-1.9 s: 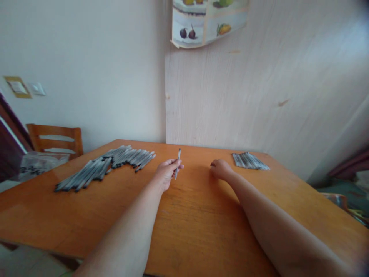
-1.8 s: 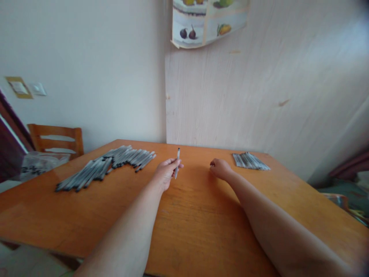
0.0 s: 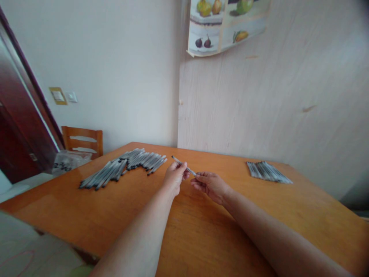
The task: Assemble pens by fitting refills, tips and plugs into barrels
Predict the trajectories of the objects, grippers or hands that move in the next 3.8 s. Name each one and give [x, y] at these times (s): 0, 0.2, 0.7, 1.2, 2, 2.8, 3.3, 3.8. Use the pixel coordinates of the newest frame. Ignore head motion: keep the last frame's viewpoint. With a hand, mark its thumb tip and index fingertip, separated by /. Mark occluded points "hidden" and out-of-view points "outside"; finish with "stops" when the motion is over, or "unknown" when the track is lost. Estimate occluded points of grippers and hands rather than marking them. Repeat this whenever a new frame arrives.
clear pen with black tip: [183, 165] [184, 166] [185, 166] [186, 166] [185, 167] [208, 157] [262, 162] [271, 169]
left hand: [188, 163]/[185, 166] [189, 163]/[186, 167] [190, 164]/[187, 167] [192, 165]/[188, 167] [188, 163]/[185, 166] [193, 168]/[190, 170] [197, 171]/[194, 173] [197, 172]/[194, 174]
right hand: [197, 176]/[195, 177] [196, 176]/[196, 177] [197, 176]/[197, 178] [199, 176]/[199, 178] [199, 176]/[200, 176] [218, 165]/[217, 167] [265, 169]/[264, 173] [267, 173]/[267, 176]

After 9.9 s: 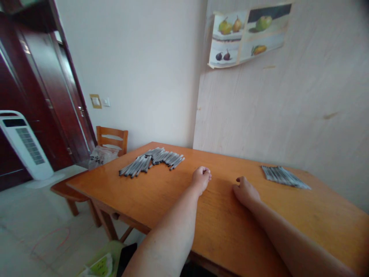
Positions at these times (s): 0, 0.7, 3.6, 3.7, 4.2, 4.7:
bunch of grey pens: [136, 165] [136, 165] [136, 166] [136, 167] [140, 181] [166, 190]
left hand: [209, 171]/[209, 172] [193, 170]/[192, 169] [140, 172]/[134, 167] [139, 174]/[134, 169] [139, 188]/[135, 185] [164, 199]/[162, 193]

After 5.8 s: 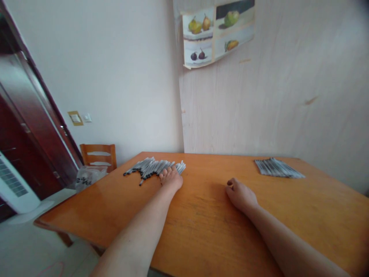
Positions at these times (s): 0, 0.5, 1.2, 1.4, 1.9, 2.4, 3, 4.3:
left hand: [178, 176]/[175, 170] [174, 174]/[169, 169] [180, 177]/[174, 169] [177, 176]/[173, 167] [176, 174]/[172, 167] [171, 170]/[170, 166] [179, 179]/[180, 175] [189, 177]/[190, 176]

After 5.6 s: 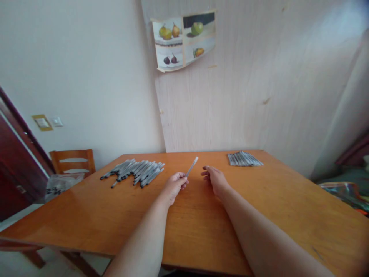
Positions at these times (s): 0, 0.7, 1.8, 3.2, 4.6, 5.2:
clear pen with black tip: [189, 171] [185, 170] [180, 170] [176, 170] [174, 169] [163, 168]
small clear pen plug: [196, 159] [200, 171] [189, 182] [186, 181] [185, 181] [187, 184]
left hand: [187, 179]/[187, 178] [180, 171]/[179, 171] [182, 172]/[184, 170] [180, 168]/[179, 171] [178, 167]/[177, 171] [170, 166]/[168, 170]
right hand: [207, 167]/[202, 169] [199, 171]/[200, 174] [188, 182]/[191, 188] [186, 182]/[187, 188] [184, 181]/[186, 187] [186, 183]/[190, 187]

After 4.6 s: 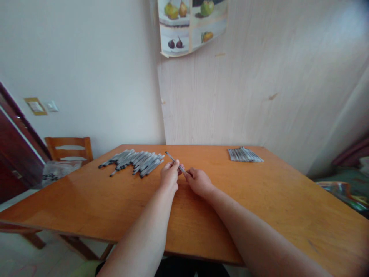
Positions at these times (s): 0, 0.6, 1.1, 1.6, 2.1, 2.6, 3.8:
clear pen with black tip: [175, 161] [164, 159] [163, 160] [167, 160] [170, 159] [184, 165] [183, 162]
small clear pen plug: [185, 173] [188, 176] [207, 164] [208, 168] [210, 169] hidden hidden
left hand: [180, 159]/[178, 163] [171, 157]/[169, 162] [169, 157]/[168, 162] [172, 158]/[170, 163] [176, 159]/[174, 163] [187, 168]/[186, 167] [186, 162]/[187, 163]
right hand: [185, 173]/[187, 179] [187, 175]/[190, 179] [209, 166]/[210, 170] [210, 169]/[212, 171] [218, 162]/[217, 165] [204, 159]/[203, 167] [198, 163]/[194, 171]

